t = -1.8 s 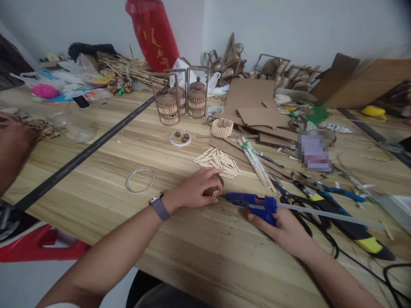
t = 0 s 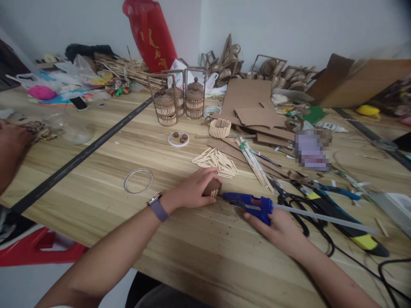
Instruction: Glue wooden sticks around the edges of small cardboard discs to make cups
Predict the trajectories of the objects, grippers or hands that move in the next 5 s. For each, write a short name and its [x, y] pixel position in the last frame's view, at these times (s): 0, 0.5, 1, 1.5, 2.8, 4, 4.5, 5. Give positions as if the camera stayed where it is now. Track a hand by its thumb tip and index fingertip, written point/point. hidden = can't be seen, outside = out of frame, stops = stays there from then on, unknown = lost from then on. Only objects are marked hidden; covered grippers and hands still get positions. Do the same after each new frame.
blue hot glue gun: [254, 205] [268, 200] [258, 217] [252, 222] [252, 222] [252, 222] [255, 218] [302, 190]
left hand: [214, 201]/[220, 185] [211, 200]/[222, 182] [219, 202]/[220, 169] [212, 194]/[221, 171] [215, 197]/[221, 173] [215, 193]/[221, 172] stops
right hand: [245, 213]/[241, 216] [258, 209]/[259, 221] [256, 219]/[273, 228] [232, 171]/[232, 175] [220, 190]/[221, 196] [222, 190]/[220, 190] [264, 237]/[263, 230] [285, 209]/[290, 212]

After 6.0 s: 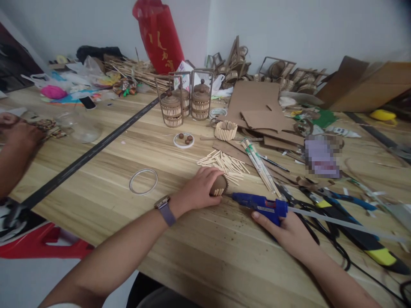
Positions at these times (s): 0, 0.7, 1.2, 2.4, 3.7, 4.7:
blue hot glue gun: [266, 207] [262, 209] [260, 209] [260, 209] [277, 189] [258, 238]
right hand: [252, 212]/[246, 205] [248, 213]/[242, 207] [247, 212]/[241, 209] [247, 212]/[243, 209] [277, 228]/[260, 194] [256, 193]/[259, 199]

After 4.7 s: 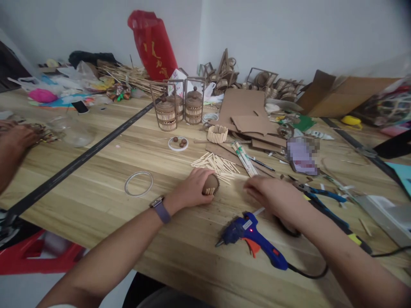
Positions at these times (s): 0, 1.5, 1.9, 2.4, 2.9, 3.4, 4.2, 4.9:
blue hot glue gun: [248, 231] [248, 231] [248, 231] [248, 231] [248, 231] [246, 230] [284, 187] [255, 205]
right hand: [246, 191]/[249, 196] [219, 193]/[221, 197] [219, 194]/[221, 198] [219, 194]/[221, 197] [218, 194]/[219, 198] [255, 240]/[257, 240] [262, 195]/[266, 199] [241, 208]/[240, 210]

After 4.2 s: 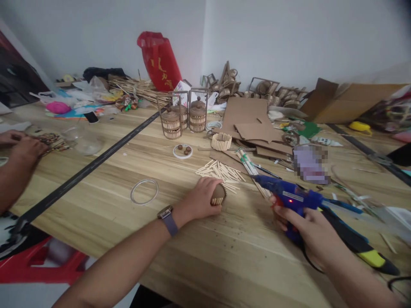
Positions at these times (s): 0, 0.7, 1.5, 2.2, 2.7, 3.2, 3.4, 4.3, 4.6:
blue hot glue gun: [292, 197] [263, 216] [258, 216] [257, 216] [257, 217] [257, 217] [257, 217] [254, 234] [253, 236]
right hand: [270, 205]/[274, 210] [249, 219]/[247, 220] [246, 220]/[243, 221] [245, 220]/[240, 218] [244, 220]/[239, 217] [245, 220]/[239, 218] [245, 221]/[240, 219] [249, 235]/[262, 257] [251, 202]/[260, 213]

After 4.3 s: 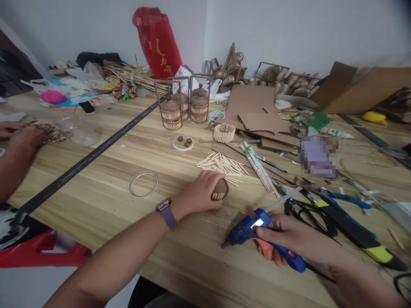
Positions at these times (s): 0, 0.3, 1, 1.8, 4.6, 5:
blue hot glue gun: [257, 228] [255, 230] [255, 230] [255, 230] [287, 200] [278, 206]
right hand: [252, 230]/[264, 251] [255, 196]/[262, 207] [240, 174]/[235, 173] [228, 197]/[228, 199] [286, 224]/[286, 214] [260, 212]/[259, 215]

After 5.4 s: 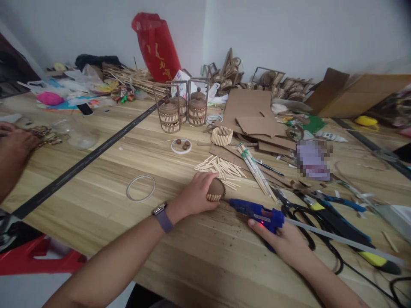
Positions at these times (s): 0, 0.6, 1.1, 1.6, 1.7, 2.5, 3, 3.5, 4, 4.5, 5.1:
blue hot glue gun: [262, 215] [259, 216] [258, 217] [257, 216] [256, 216] [255, 216] [255, 215] [256, 216] [255, 214] [266, 227] [255, 235]
right hand: [247, 219]/[242, 214] [245, 220]/[240, 217] [244, 220]/[241, 218] [243, 219]/[240, 218] [243, 220]/[240, 218] [243, 219]/[239, 218] [243, 219]/[238, 216] [242, 218]/[238, 215] [242, 217]/[238, 213] [263, 229]/[262, 241] [247, 192]/[248, 197]

